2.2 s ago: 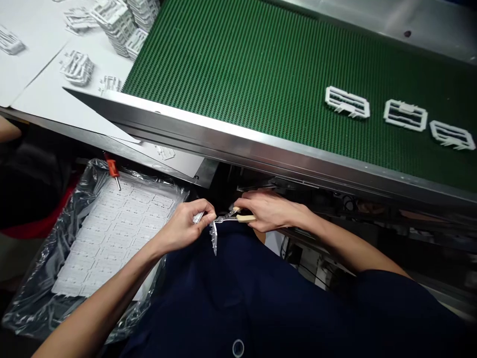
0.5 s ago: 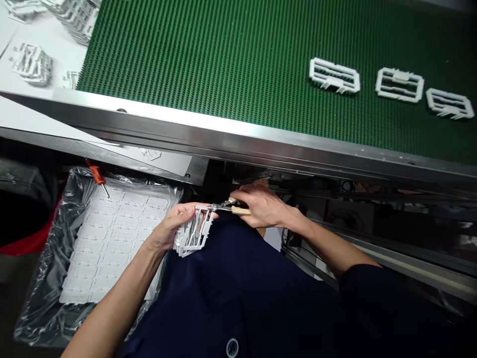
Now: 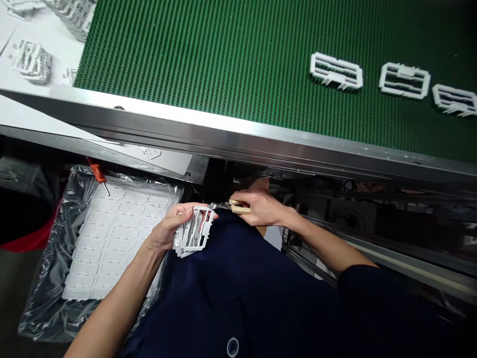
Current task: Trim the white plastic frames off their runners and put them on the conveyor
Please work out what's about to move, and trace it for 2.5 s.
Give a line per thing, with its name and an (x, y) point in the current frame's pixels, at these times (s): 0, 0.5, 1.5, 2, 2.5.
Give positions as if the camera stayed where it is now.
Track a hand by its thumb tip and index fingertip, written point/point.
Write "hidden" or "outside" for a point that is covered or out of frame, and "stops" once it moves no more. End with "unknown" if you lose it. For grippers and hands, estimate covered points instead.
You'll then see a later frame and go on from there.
cutting pliers with beige handles: (233, 207) (232, 196) (225, 198) (213, 202) (219, 188)
bunch of white plastic frames: (193, 231) (200, 212) (181, 215) (187, 218) (185, 217)
left hand: (195, 211)/(210, 209) (215, 218)/(214, 194) (167, 190)/(180, 185) (183, 193)/(185, 186) (187, 193)/(184, 194)
right hand: (241, 211)/(236, 210) (226, 205)/(231, 205) (217, 210)/(223, 211) (201, 220)/(208, 207) (214, 202)/(208, 208)

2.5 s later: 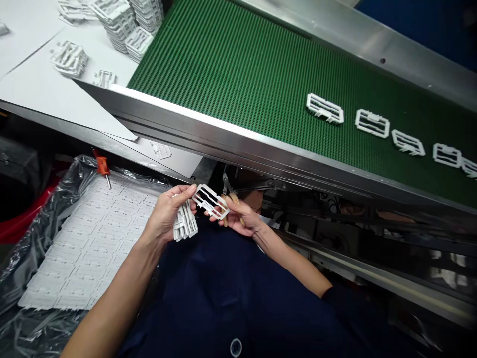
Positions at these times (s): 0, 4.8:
cutting pliers with beige handles: (229, 189) (175, 152)
left hand: (202, 189)/(196, 191) (158, 222)/(159, 218)
right hand: (225, 200)/(216, 206) (163, 189)/(160, 185)

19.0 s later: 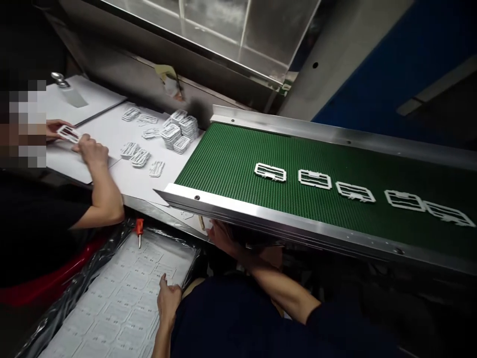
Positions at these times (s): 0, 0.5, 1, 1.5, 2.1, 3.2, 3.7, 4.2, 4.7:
cutting pliers with beige handles: (202, 222) (210, 235) (220, 252) (268, 275) (302, 280) (287, 275) (279, 269) (268, 271) (264, 278)
white plastic frame: (271, 172) (271, 172) (271, 172) (270, 171) (259, 265) (258, 291) (254, 285) (249, 287) (245, 297)
left hand: (176, 282)/(170, 275) (165, 271)/(164, 265) unknown

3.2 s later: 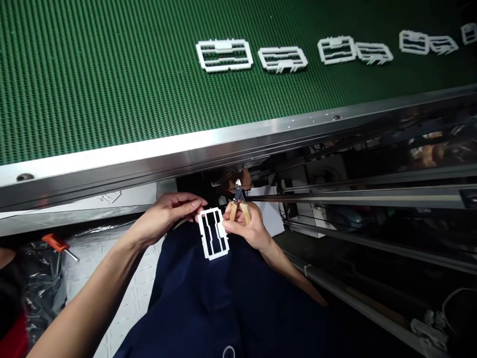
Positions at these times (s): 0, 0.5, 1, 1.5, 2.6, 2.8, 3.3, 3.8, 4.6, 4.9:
cutting pliers with beige handles: (238, 202) (230, 200) (222, 208) (220, 216) (227, 222) (229, 219) (248, 202) (234, 200) (238, 209) (238, 210)
white plastic frame: (213, 234) (210, 230) (207, 232) (202, 247) (208, 244) (206, 242) (208, 232) (208, 229) (203, 229) (203, 231)
left hand: (202, 204)/(207, 203) (204, 209)/(206, 210) (203, 214)/(197, 219) (198, 230)/(198, 234) (204, 222)/(204, 230) (207, 220)/(202, 228) (209, 211)/(218, 218) (204, 202)/(225, 208) (203, 199)/(221, 230) (205, 201)/(221, 231)
right hand: (225, 225)/(228, 215) (218, 221)/(221, 210) (215, 226)/(216, 214) (214, 232)/(213, 221) (243, 217)/(241, 215) (241, 216)/(240, 214) (246, 207)/(253, 206) (231, 207)/(233, 197) (242, 213)/(238, 201) (242, 214)/(242, 206)

